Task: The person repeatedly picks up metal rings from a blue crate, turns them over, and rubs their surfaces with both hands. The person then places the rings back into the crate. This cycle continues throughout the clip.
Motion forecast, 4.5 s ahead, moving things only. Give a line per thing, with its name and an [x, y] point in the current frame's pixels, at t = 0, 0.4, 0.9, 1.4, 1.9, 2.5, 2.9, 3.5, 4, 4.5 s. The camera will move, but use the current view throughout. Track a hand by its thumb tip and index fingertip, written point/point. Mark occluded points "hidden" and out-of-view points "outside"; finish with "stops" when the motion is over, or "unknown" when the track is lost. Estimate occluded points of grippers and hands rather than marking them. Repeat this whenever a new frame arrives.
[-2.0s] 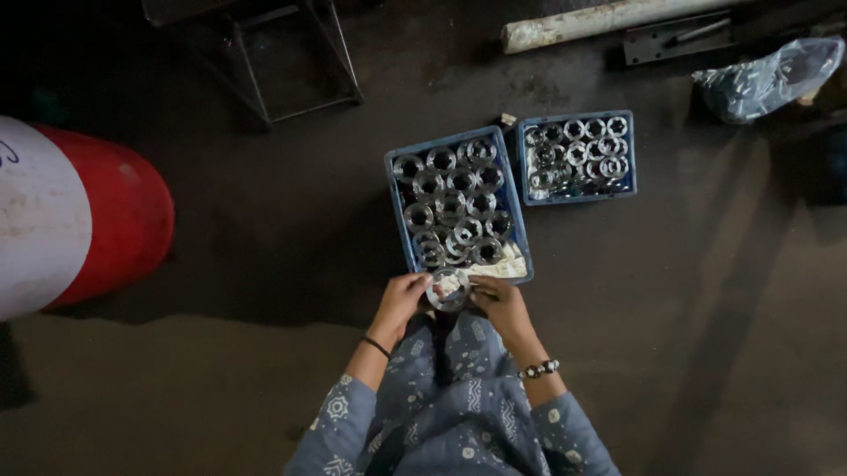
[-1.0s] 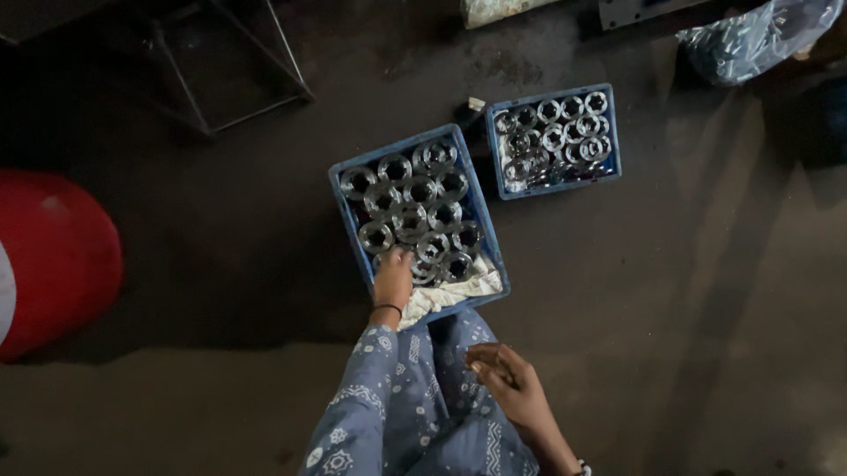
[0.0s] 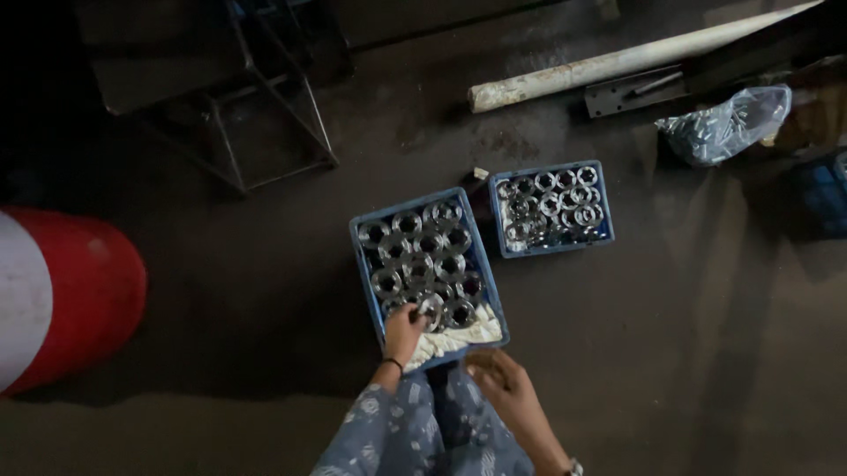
splined steel ring: [429, 312] [434, 324] [447, 340] [423, 309] stops
splined steel ring: hidden hidden hidden [411, 272] [411, 272] [411, 272] [412, 279] [412, 294] [388, 299] [387, 298]
left hand: [430, 306]/[422, 298] [419, 317]/[420, 310] [435, 326]/[438, 322] [423, 311]/[415, 300] [411, 312]/[417, 299] [416, 282]/[419, 265] [416, 284]/[411, 275] [402, 279]/[414, 282] [402, 299]/[399, 288] [412, 328]/[409, 318]
right hand: [473, 370]/[469, 358] [472, 329]/[473, 309] [483, 336]/[481, 329] [490, 371]/[482, 360] [481, 402]/[475, 390] [483, 434]/[480, 420] [487, 430]/[481, 416] [465, 413]/[458, 398] [463, 423]/[458, 406] [459, 440]/[455, 423]

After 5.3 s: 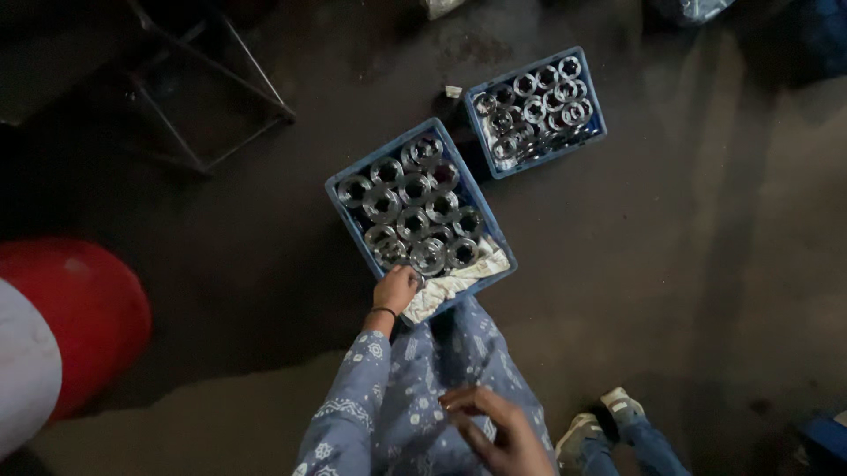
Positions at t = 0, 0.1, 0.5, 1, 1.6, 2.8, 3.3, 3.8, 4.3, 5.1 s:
splined steel ring: hidden [443, 211] [443, 211] [437, 219] [435, 363] [490, 356] [478, 363] [479, 380] [467, 391] [439, 368]
splined steel ring: hidden hidden hidden [436, 223] [463, 353] [495, 352] [480, 364] [487, 378] [481, 387] [459, 384]
left hand: [421, 274]/[419, 270] [423, 265]/[427, 252] [448, 222]/[446, 212] [453, 223]/[444, 224] [428, 368]/[449, 359] [450, 382]/[472, 337] [497, 402]/[521, 356] [494, 420]/[519, 389] [489, 435]/[514, 389] [479, 419]/[492, 364]
right hand: [455, 427]/[449, 409] [448, 441]/[439, 421] [437, 453]/[425, 430] [434, 436]/[423, 410] [486, 363]/[475, 337] [550, 329]/[502, 293] [523, 335]/[457, 311] [564, 372]/[464, 329] [575, 344]/[452, 328] [566, 320]/[456, 342]

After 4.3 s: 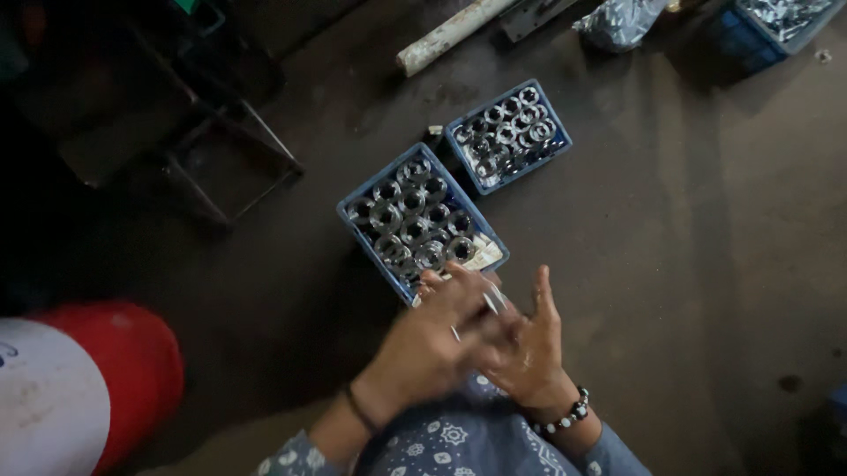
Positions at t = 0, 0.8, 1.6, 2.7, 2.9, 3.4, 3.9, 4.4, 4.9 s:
splined steel ring: [471, 307] [448, 290] [405, 279] [474, 297] [455, 300] [474, 303] [387, 258] hidden hidden
splined steel ring: [483, 312] [465, 311] [508, 315] [482, 300] [468, 314] [483, 307] [458, 259] [430, 271] [442, 263]
splined steel ring: hidden hidden hidden hidden hidden [383, 218] [383, 218] [382, 220] [400, 236]
left hand: [494, 345]/[507, 303] [484, 333]/[488, 290] [360, 262]/[410, 249] [496, 313]/[498, 270] [488, 314]/[486, 279] [493, 338]/[486, 289] [406, 271]/[395, 253] [400, 236]/[389, 226] [399, 246]/[409, 246]
right hand: [549, 271]/[455, 272] [538, 253]/[457, 269] [559, 270]/[487, 278] [506, 259]/[442, 260] [502, 269]/[451, 276] [502, 283]/[459, 289] [448, 282]/[450, 253] [433, 286]/[424, 251] [458, 283]/[460, 260]

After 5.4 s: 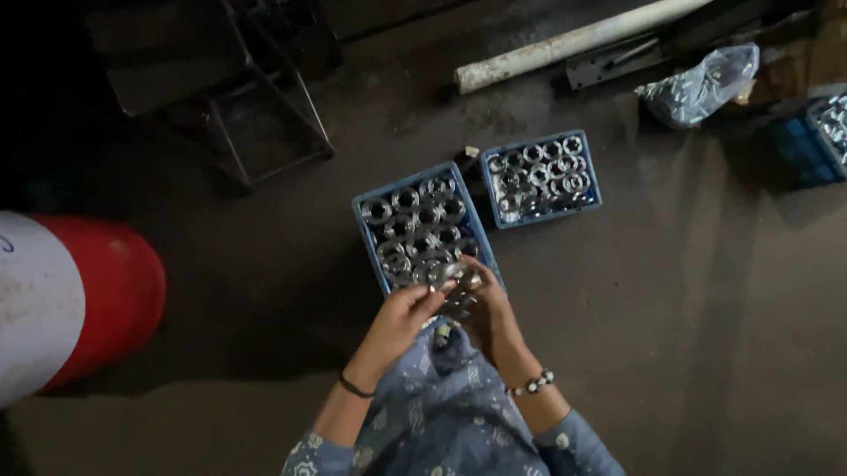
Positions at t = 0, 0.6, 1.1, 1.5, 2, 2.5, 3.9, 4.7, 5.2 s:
splined steel ring: [447, 280] [521, 325] [515, 321] [512, 309] [504, 301] [508, 307] [437, 303] [513, 351] [520, 325]
splined steel ring: [458, 294] [516, 322] [508, 323] [509, 312] [500, 313] [507, 312] [531, 324] [510, 345] [515, 331]
left hand: [444, 295]/[456, 285] [477, 334]/[481, 300] [536, 364]/[546, 320] [527, 343]/[537, 299] [517, 324]/[523, 278] [520, 334]/[524, 281] [386, 261]/[441, 248] [531, 382]/[533, 327] [543, 353]/[556, 300]
right hand: [467, 280]/[465, 256] [556, 300]/[513, 274] [554, 305]/[485, 291] [559, 296]/[490, 292] [558, 281]/[490, 267] [580, 271]/[496, 285] [572, 286]/[526, 278] [556, 309]/[481, 284] [541, 296]/[480, 278]

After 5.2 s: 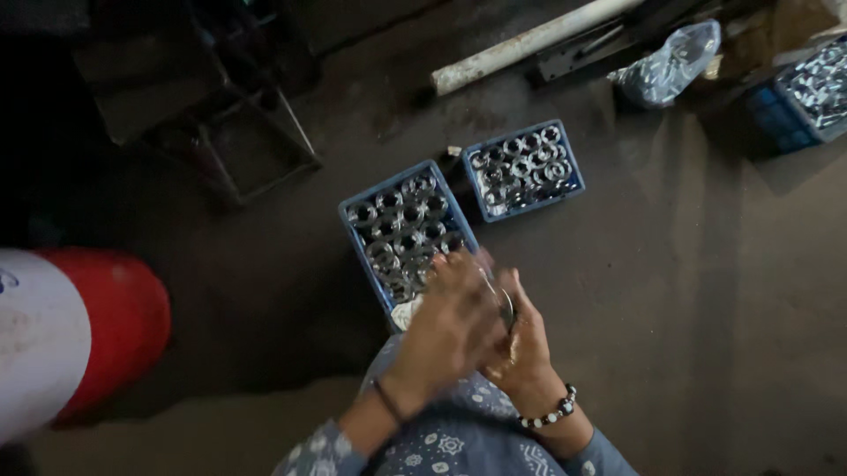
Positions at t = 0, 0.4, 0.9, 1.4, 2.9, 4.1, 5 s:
splined steel ring: [476, 294] [485, 303] [480, 298] [471, 305] [412, 273] [434, 273] [434, 273]
splined steel ring: [487, 308] [489, 309] [483, 299] [461, 288] [452, 319] [452, 328] [432, 248]
left hand: [513, 324]/[520, 273] [494, 339]/[511, 312] [503, 338]/[512, 305] [495, 336]/[512, 301] [391, 238]/[427, 235] [458, 352]/[454, 322] [436, 252]/[437, 254]
right hand: [510, 273]/[454, 263] [515, 262]/[458, 249] [524, 284]/[481, 248] [509, 274]/[461, 255] [498, 276]/[434, 270] [472, 305]/[454, 302] [468, 354]/[451, 350]

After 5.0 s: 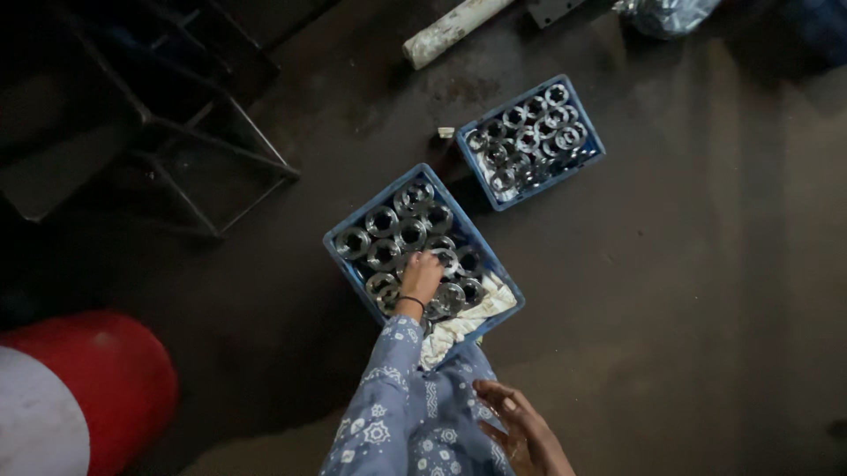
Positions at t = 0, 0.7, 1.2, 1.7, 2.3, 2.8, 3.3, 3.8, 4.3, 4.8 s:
splined steel ring: [410, 234] [409, 236] [416, 248] [463, 403] [416, 463] outside [474, 415] [458, 390] [512, 400] [529, 428]
splined steel ring: hidden hidden [419, 249] [474, 364] [515, 385] [497, 405] [502, 377] [494, 372] [500, 363] [514, 384]
left hand: [445, 263]/[447, 263] [424, 247]/[416, 242] [433, 259]/[434, 256] [460, 419]/[471, 384] [372, 389]/[416, 383] [434, 422]/[463, 396] [456, 334]/[461, 340] [394, 298]/[444, 330] [411, 353]/[402, 335] [544, 410]/[528, 324]
right hand: [506, 394]/[483, 383] [505, 407]/[483, 400] [497, 366]/[483, 345] [463, 405]/[472, 319] [550, 377]/[511, 358] [549, 371]/[494, 329] [508, 338]/[502, 327] [524, 318]/[489, 317] [546, 306]/[493, 301] [562, 320]/[476, 304]

